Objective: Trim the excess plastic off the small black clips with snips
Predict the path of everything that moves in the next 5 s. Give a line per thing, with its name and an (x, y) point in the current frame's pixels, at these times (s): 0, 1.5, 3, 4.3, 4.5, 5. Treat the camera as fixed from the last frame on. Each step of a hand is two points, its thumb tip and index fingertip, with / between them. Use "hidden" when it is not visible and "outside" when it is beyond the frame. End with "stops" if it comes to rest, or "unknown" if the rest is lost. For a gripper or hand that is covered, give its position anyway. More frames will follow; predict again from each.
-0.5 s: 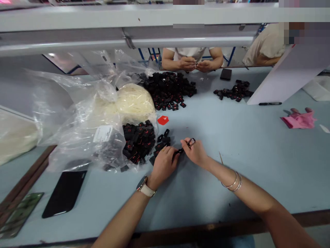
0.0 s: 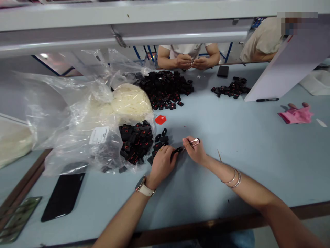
metal thread snips: (191, 144) (197, 138) (184, 127) (194, 121) (191, 122) (195, 124)
small black clip: hidden hidden hidden (185, 127) (183, 129) (180, 134)
left hand: (176, 152)/(176, 154) (171, 152)/(174, 151) (183, 158)/(182, 148) (183, 136)/(183, 128) (182, 135)/(182, 131) (181, 134)/(181, 134)
right hand: (183, 140)/(185, 147) (191, 130)/(191, 139) (178, 129)/(183, 131) (190, 127)/(185, 122) (187, 130)/(183, 125) (196, 115)/(189, 125)

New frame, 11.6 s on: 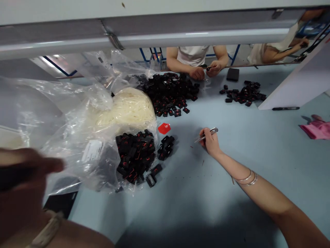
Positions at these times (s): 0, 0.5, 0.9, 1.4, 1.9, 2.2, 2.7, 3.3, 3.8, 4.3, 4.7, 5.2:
metal thread snips: (205, 136) (206, 135) (206, 135) (209, 132) (235, 113) (237, 103) hidden hidden hidden hidden (259, 146) (253, 147)
handful of black clips: (246, 95) (246, 95) (246, 95) (246, 95) (246, 95) (246, 94) (245, 94) (242, 101) (238, 120) (221, 147) stops
right hand: (204, 127)/(200, 136) (203, 127)/(200, 136) (204, 126)/(200, 137) (205, 125)/(203, 132) (235, 111)/(231, 108) (237, 102)/(238, 94) (236, 96)/(236, 94) (236, 103)/(234, 101) (235, 123)/(231, 119) (220, 156)/(212, 149) (267, 139)/(251, 135) (246, 145)/(243, 140)

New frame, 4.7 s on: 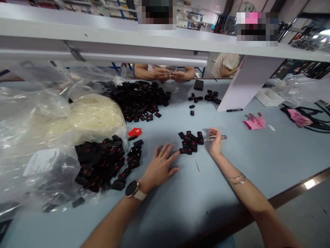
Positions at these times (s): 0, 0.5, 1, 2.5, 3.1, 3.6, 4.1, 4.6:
metal thread snips: (216, 138) (209, 138) (205, 140) (203, 140) (198, 145) (193, 146) (196, 146) (193, 149)
left hand: (177, 166)/(178, 152) (180, 174)/(181, 155) (180, 172)/(180, 154) (180, 170)/(180, 154) stops
right hand: (219, 132)/(210, 130) (204, 137)/(203, 134) (200, 139)/(199, 135) (197, 140)/(197, 134) (198, 144)/(192, 139) (196, 146)/(191, 146) (197, 145)/(192, 144) (197, 146)/(189, 145)

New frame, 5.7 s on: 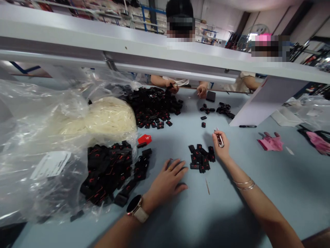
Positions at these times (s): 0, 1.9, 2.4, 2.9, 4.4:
metal thread snips: (220, 138) hidden hidden hidden (193, 156)
left hand: (187, 186)/(188, 171) (183, 175)/(187, 173) unknown
right hand: (214, 135)/(214, 135) (186, 103)/(187, 100) unknown

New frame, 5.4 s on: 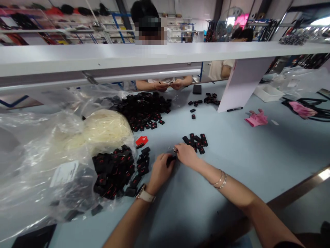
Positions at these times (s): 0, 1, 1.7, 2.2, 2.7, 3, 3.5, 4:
metal thread snips: (176, 152) (179, 159) (178, 160) (177, 153) (176, 148) (179, 157) (179, 158) (179, 162)
right hand: (179, 151)/(176, 152) (177, 159)/(171, 159) (177, 160)/(170, 158) (175, 152)/(171, 151) (174, 149)/(169, 149) (179, 157)/(172, 158) (179, 160)/(171, 157) (177, 157)/(171, 157)

